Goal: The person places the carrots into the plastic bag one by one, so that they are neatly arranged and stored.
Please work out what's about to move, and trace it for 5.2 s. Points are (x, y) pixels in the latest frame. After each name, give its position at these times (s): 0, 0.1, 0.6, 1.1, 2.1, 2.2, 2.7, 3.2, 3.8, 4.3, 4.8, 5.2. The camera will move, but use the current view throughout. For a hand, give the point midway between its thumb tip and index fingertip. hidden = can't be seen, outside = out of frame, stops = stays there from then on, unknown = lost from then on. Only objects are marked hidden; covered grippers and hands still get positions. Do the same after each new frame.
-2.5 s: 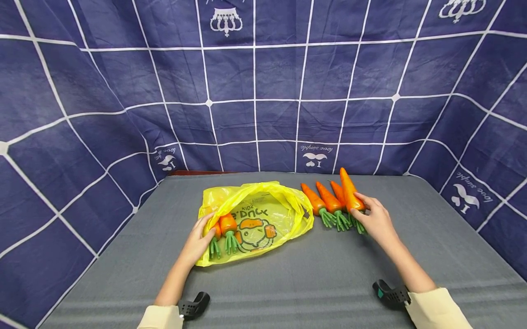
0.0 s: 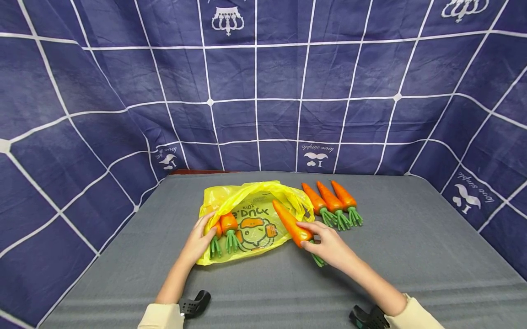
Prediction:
orange toy carrot: (294, 228) (291, 227) (279, 225) (267, 223) (248, 216) (248, 216) (245, 216) stops
right hand: (296, 236) (294, 236) (282, 233) (268, 228) (247, 220) (246, 219) (242, 218) (237, 217) (237, 215) (242, 213) (250, 211) (261, 204)

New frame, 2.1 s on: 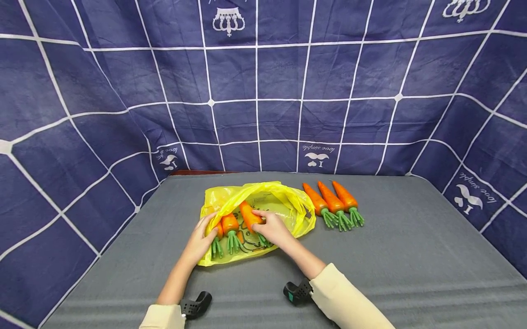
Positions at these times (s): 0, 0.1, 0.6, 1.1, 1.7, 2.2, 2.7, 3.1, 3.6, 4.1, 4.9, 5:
right hand: (248, 220) (247, 220) (244, 219) (238, 217) (238, 215) (243, 214) (251, 211) (262, 205) (279, 195) (298, 188) (337, 185) (341, 185)

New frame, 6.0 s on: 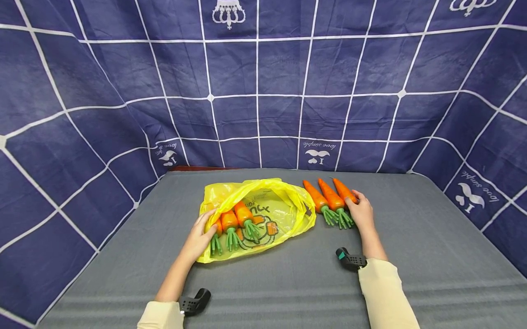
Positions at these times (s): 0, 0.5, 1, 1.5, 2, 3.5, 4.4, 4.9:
orange toy carrot: (345, 193) (349, 194) (352, 193) (344, 185) (327, 192) (283, 210) (267, 209) (260, 207)
right hand: (351, 195) (353, 197) (357, 194) (350, 186) (333, 192) (286, 210) (266, 212) (258, 209)

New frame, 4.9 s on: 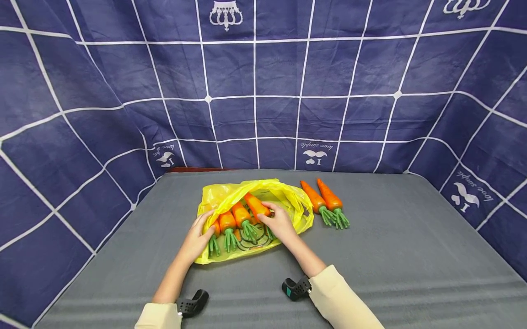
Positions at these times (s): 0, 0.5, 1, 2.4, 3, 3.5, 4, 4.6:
right hand: (256, 210) (252, 209) (254, 211) (333, 185) (340, 191) (330, 197) (334, 200) (338, 193)

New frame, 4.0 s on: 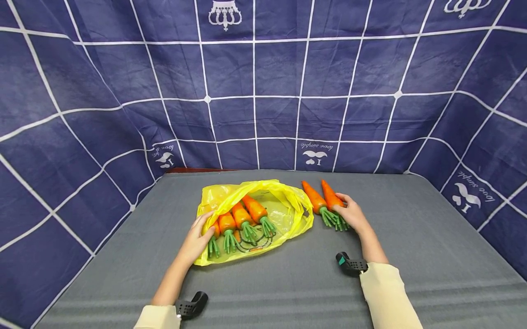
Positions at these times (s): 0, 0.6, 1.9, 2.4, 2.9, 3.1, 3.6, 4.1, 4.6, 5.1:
orange toy carrot: (332, 196) (336, 191) (305, 200) (299, 211) (293, 211) (290, 209) (282, 208) (278, 207) (275, 206) (271, 204)
right hand: (334, 201) (338, 193) (312, 203) (305, 211) (295, 213) (292, 212) (284, 212) (278, 211) (275, 211) (269, 207)

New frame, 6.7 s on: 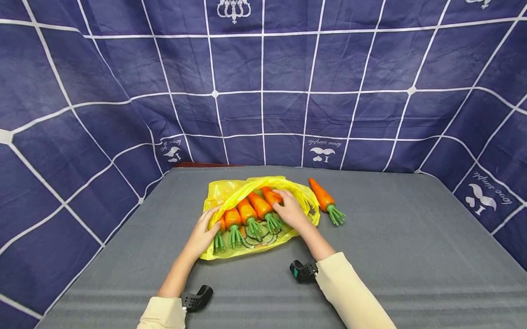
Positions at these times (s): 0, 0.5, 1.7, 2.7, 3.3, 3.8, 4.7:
right hand: (270, 197) (286, 194) (325, 193) (324, 200) (328, 201) (328, 191) (314, 201)

